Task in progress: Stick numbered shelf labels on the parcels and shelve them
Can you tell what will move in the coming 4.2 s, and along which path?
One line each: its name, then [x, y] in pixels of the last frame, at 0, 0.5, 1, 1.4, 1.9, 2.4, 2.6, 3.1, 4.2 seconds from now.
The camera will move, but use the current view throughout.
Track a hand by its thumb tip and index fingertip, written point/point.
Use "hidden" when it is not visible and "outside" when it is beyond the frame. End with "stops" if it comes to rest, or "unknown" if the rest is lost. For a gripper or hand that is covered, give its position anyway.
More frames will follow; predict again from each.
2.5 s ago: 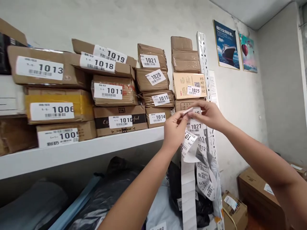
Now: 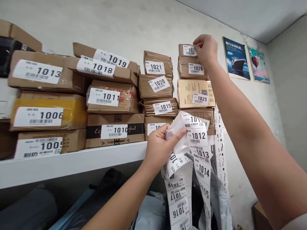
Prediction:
long strip of numbered labels: [188, 150] [181, 159] [185, 217] outside outside hidden hidden hidden hidden
label 1011: [194, 121] [184, 131] [188, 179] outside outside hidden hidden hidden outside
label 1015: [204, 192] [192, 214] outside hidden hidden hidden hidden hidden hidden
left hand: [189, 130]/[177, 137] [180, 140]/[173, 143] [176, 189]/[167, 213] outside outside unknown
right hand: [196, 47]/[192, 45] [190, 50]/[192, 33] [190, 193]/[187, 180] outside outside unknown

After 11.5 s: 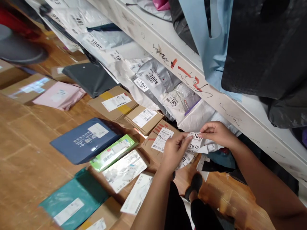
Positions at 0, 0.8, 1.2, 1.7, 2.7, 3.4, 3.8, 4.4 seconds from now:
long strip of numbered labels: [190, 149] [184, 151] [177, 149] [189, 166] [193, 163] [206, 152] [187, 151] [197, 143]
label 1011: [196, 136] [188, 125] stops
crumpled light grey mailer bag: [213, 142] [213, 142] [213, 142] [212, 132] [202, 121] [217, 128] [216, 139] [212, 138]
left hand: [191, 137]/[191, 140] [185, 134]/[183, 136] [174, 134]/[176, 133] [187, 154]/[190, 158] [189, 154]/[189, 161] [198, 148]/[202, 150] [184, 148]/[188, 147] [201, 136]/[196, 143]
right hand: [196, 138]/[199, 135] [193, 124]/[195, 122] [203, 133]/[200, 128] [212, 140]/[211, 138] [215, 141]/[211, 130] [221, 145]/[220, 146] [220, 141]/[223, 145] [202, 138]/[205, 135]

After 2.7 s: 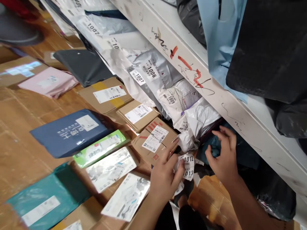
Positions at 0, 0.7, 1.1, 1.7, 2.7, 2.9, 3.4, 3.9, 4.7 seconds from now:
long strip of numbered labels: [186, 169] [201, 157] [181, 155] [192, 146] [206, 172] [205, 162] [189, 164] [195, 146] [179, 185]
label 1015: hidden hidden hidden hidden hidden hidden hidden [195, 152] [181, 176]
crumpled light grey mailer bag: [201, 123] [215, 132] [213, 144] [207, 141] [200, 136] stops
maroon mailer bag: [211, 131] [211, 131] [211, 131] [211, 131] [226, 136] [228, 137] [219, 137] [216, 147] [211, 138]
left hand: [182, 158]/[182, 166] [193, 152]/[197, 154] [177, 151]/[182, 149] [197, 138]/[191, 146] [213, 169]/[216, 167] [210, 150]/[207, 154] [195, 164]/[198, 163] [197, 134]/[195, 138] [178, 164]/[177, 165]
right hand: [212, 145]/[209, 134] [218, 150]/[218, 152] [217, 146]/[220, 150] [198, 141]/[202, 138] [218, 146]/[223, 153] [220, 149]/[216, 138] [214, 152]/[201, 133] [204, 134]/[204, 134] [212, 128]/[212, 138]

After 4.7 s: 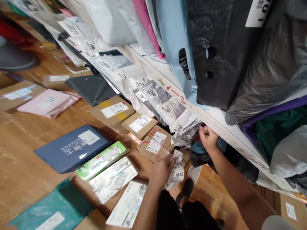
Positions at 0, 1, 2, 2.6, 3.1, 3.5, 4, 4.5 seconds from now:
long strip of numbered labels: [177, 171] [188, 153] [196, 161] [189, 152] [178, 176] [168, 149] [168, 147] [169, 145]
label 1015: [177, 164] hidden [206, 151] [194, 141] stops
maroon mailer bag: [198, 135] [194, 127] hidden hidden hidden hidden [195, 126] [195, 126]
dark teal mailer bag: [199, 148] [205, 140] [202, 135] stops
left hand: [175, 157]/[174, 158] [192, 133]/[188, 136] [199, 147]/[199, 148] [190, 139]/[186, 141] [184, 156]/[180, 158] [190, 151]/[188, 153] [186, 151]/[182, 154] [186, 150]/[182, 153]
right hand: [197, 128]/[198, 135] [200, 139]/[193, 132] [214, 151]/[209, 145] [195, 140]/[196, 141] [192, 138]/[195, 140] [204, 153]/[202, 134] [204, 143]/[206, 133] [204, 146]/[205, 136]

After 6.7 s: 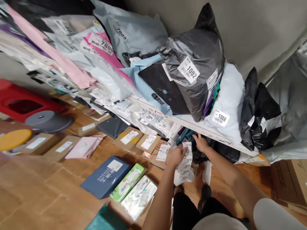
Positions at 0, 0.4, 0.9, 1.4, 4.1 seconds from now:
long strip of numbered labels: hidden [186, 153] [188, 150] [184, 168] [192, 176]

